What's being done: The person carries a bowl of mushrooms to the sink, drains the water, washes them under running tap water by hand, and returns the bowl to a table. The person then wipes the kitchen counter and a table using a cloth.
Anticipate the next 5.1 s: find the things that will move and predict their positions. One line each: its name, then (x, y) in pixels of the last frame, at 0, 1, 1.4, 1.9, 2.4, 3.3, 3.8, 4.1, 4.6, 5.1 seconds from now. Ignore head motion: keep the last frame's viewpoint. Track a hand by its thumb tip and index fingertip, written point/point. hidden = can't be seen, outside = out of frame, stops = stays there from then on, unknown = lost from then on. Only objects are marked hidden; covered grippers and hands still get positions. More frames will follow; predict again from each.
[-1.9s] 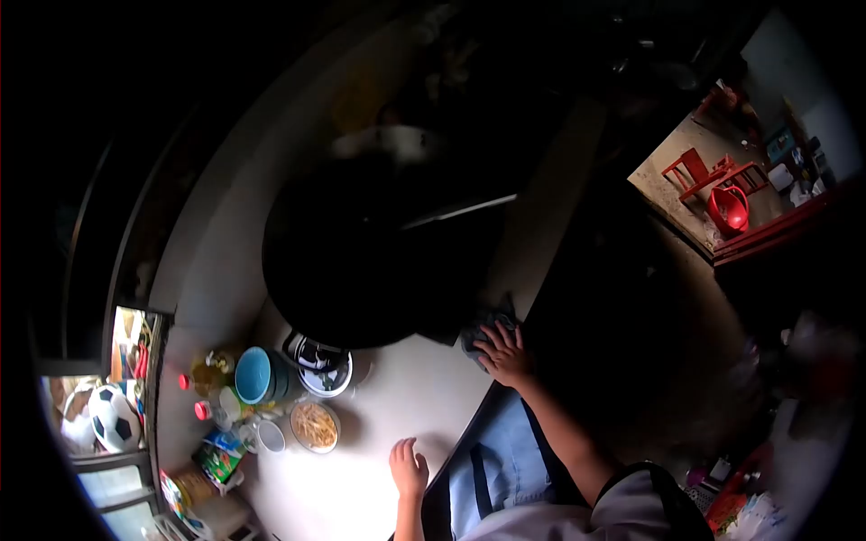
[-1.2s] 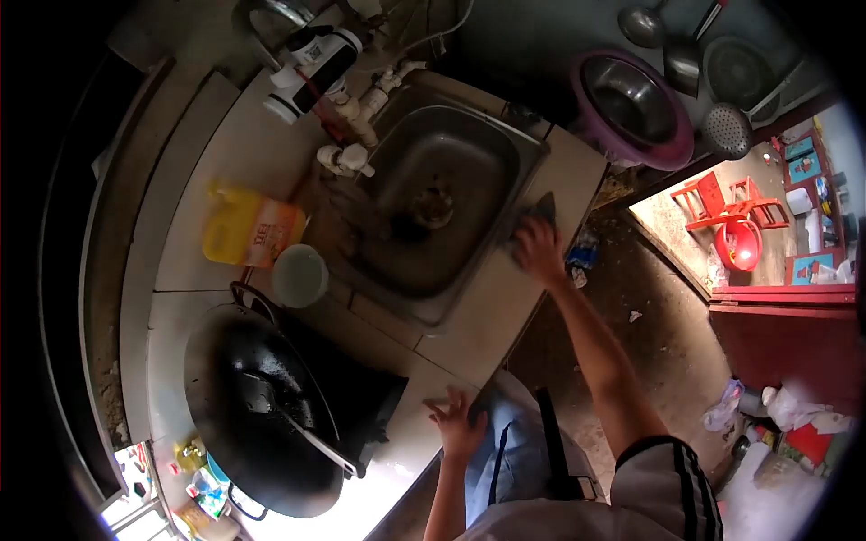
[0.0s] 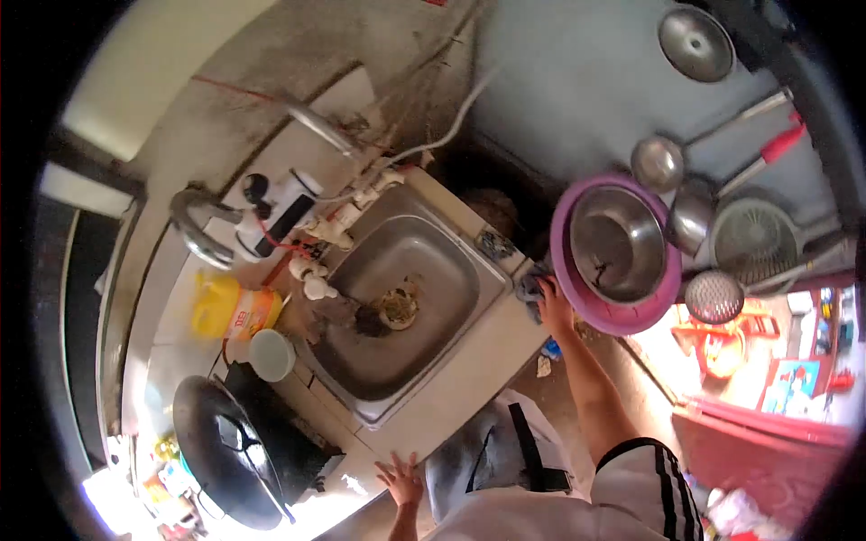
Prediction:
dark gray cloth: (532, 288) (403, 400) (356, 428) (356, 428) (356, 428) hidden hidden hidden hidden hidden
left hand: (416, 477)/(412, 453) (418, 466)/(409, 450) (415, 444)/(411, 442) (422, 438)/(415, 438) (449, 428)/(445, 429) outside outside outside outside outside
right hand: (539, 300)/(541, 280) (385, 400)/(388, 385) (408, 534)/(410, 531) outside/(414, 539) outside outside outside outside outside outside

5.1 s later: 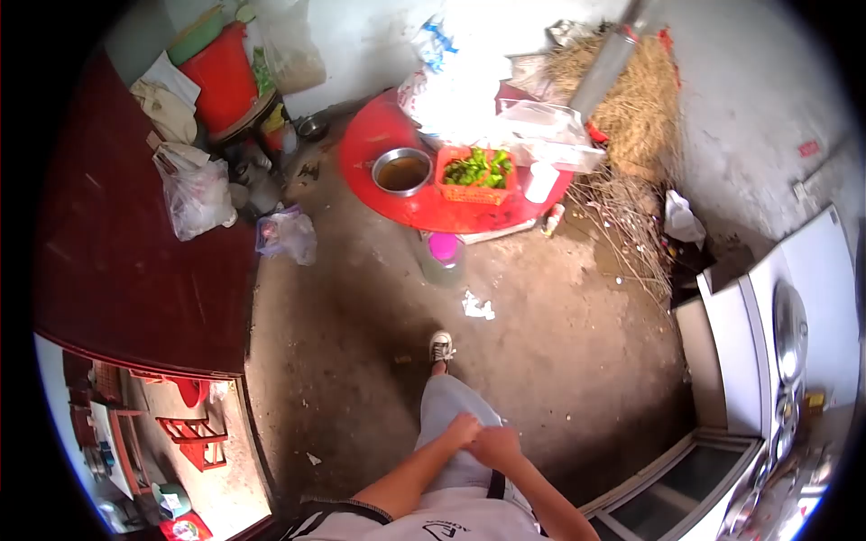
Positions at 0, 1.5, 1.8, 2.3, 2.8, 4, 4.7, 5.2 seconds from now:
metal bowl of mushrooms: (402, 172) (394, 175) (384, 176) (379, 190) (362, 296) hidden hidden hidden
left hand: (471, 440)/(472, 434) (386, 196)/(383, 198) (372, 199)/(369, 201) (364, 226)/(359, 224) (362, 358)/(346, 351) unknown
right hand: (465, 447)/(479, 441) (492, 355)/(488, 363) (485, 340)/(481, 346) (468, 297)/(465, 299) (418, 297)/(416, 304) unknown

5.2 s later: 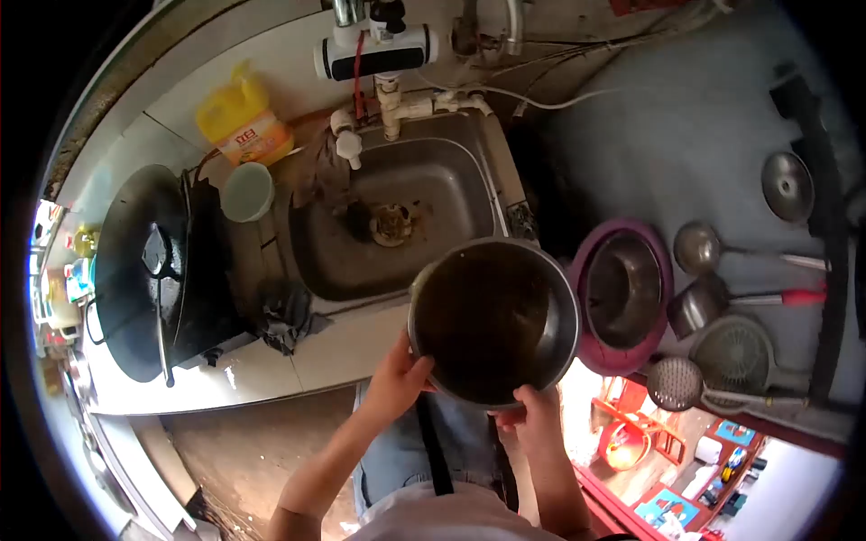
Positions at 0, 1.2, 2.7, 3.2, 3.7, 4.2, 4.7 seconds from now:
metal bowl of mushrooms: (492, 323) (451, 241) (438, 235) (431, 229) (413, 223) (402, 219) (403, 217)
left hand: (427, 359)/(417, 320) (433, 242)/(427, 204) (447, 245)/(426, 202) (444, 237)/(413, 197) (431, 227)/(396, 193) (426, 219)/(388, 189) (432, 217)/(387, 189)
right hand: (519, 386)/(503, 381) (473, 279)/(473, 276) (461, 269)/(461, 264) (454, 263)/(464, 248) (432, 264)/(458, 214) (411, 261)/(442, 211) (406, 258)/(435, 208)

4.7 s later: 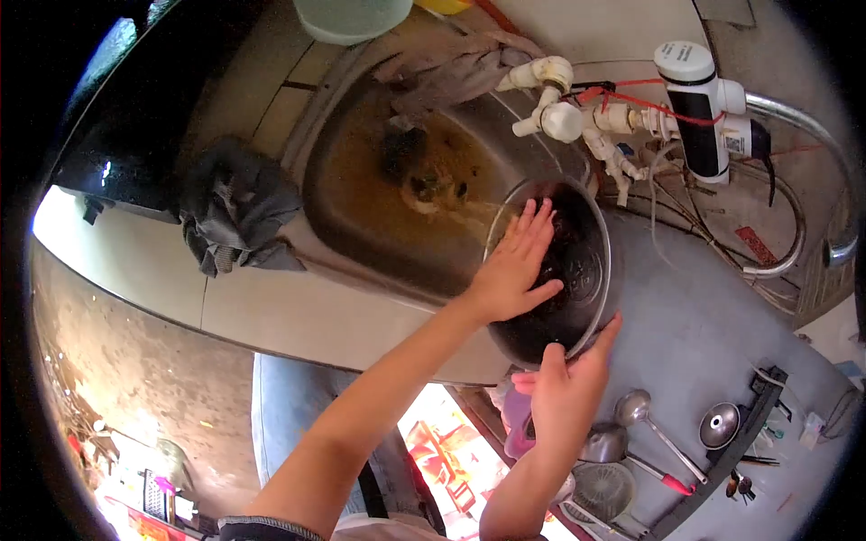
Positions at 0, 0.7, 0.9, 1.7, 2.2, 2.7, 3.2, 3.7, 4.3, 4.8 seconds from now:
metal bowl of mushrooms: (552, 270) (559, 270) (561, 273) (548, 282) (594, 296) (604, 290) (591, 273) (571, 272) (584, 276) (579, 271)
black faucet handle: hidden hidden hidden (767, 152) (757, 137) (748, 124) (763, 161) hidden hidden hidden
left hand: (557, 282)/(553, 214) (564, 283)/(554, 220) (567, 286)/(555, 223) (567, 267)/(564, 256) (785, 234)/(789, 235) (752, 163)/(747, 151) (620, 267)/(650, 245) (520, 249)/(543, 221) (536, 310)/(594, 278) (542, 272)/(540, 256)
right hand: (558, 349)/(611, 318) (551, 345)/(614, 315) (553, 351)/(616, 314) (555, 363)/(553, 346) (583, 374)/(574, 348) (594, 355)/(584, 334) (583, 344)/(574, 311) (562, 357)/(566, 313) (576, 348)/(566, 325) (567, 351)/(571, 309)

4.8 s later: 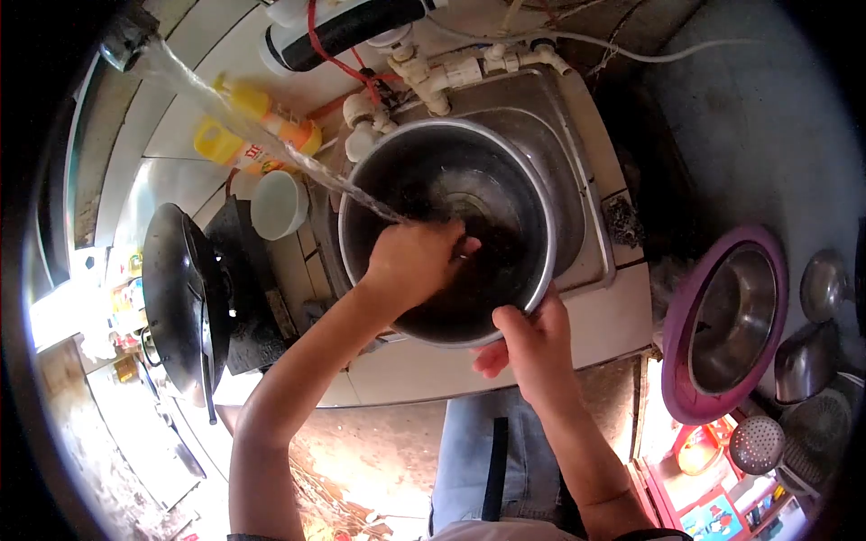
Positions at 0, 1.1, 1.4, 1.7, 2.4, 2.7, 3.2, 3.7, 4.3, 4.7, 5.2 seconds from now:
metal bowl of mushrooms: (447, 233) (447, 233) (463, 231) (455, 238) (445, 244) (450, 243) (451, 257) (446, 259) (482, 252) (465, 249) (449, 268)
left hand: (459, 249)/(453, 236) (466, 259)/(463, 251) (445, 277)/(479, 231) (453, 258)/(478, 213) (471, 268)/(507, 230) (464, 255)/(447, 249) (453, 258)/(469, 210) (443, 307)/(462, 224) (500, 314)/(524, 278) (502, 281)/(487, 193) (488, 295)/(485, 288)
right hand: (502, 315)/(522, 256) (502, 310)/(518, 258) (511, 301)/(517, 273) (508, 312)/(521, 262) (500, 315)/(503, 287) (504, 317)/(503, 291) (508, 325)/(507, 296) (506, 332)/(518, 279) (532, 325)/(534, 297) (517, 322)/(525, 291) (502, 333)/(510, 303)

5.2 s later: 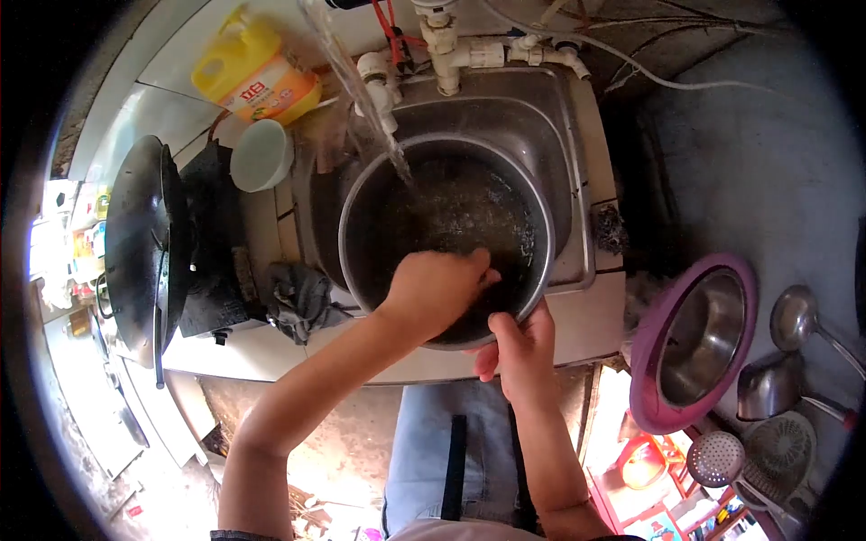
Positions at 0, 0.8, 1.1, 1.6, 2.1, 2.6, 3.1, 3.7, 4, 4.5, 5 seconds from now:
metal bowl of mushrooms: (447, 241) (452, 255) (449, 266) (444, 271) (446, 271) (446, 272) (447, 269) (448, 263) (447, 267) (447, 268) (461, 273)
left hand: (481, 276)/(476, 268) (457, 285)/(468, 264) (464, 289)/(450, 280) (443, 282)/(468, 245) (450, 250)/(437, 256) (445, 281)/(460, 236) (451, 268)/(454, 257) (482, 313)/(498, 318) (527, 523)/(545, 484) (378, 269)/(372, 239) (405, 252)/(401, 217)
right hand: (495, 315)/(503, 286) (495, 313)/(497, 293) (489, 312)/(491, 298) (489, 313)/(489, 302) (488, 313)/(491, 297) (491, 316)/(501, 279) (489, 314)/(496, 284) (490, 310)/(493, 292) (490, 310)/(488, 291) (486, 312)/(495, 283) (482, 326)/(498, 301)

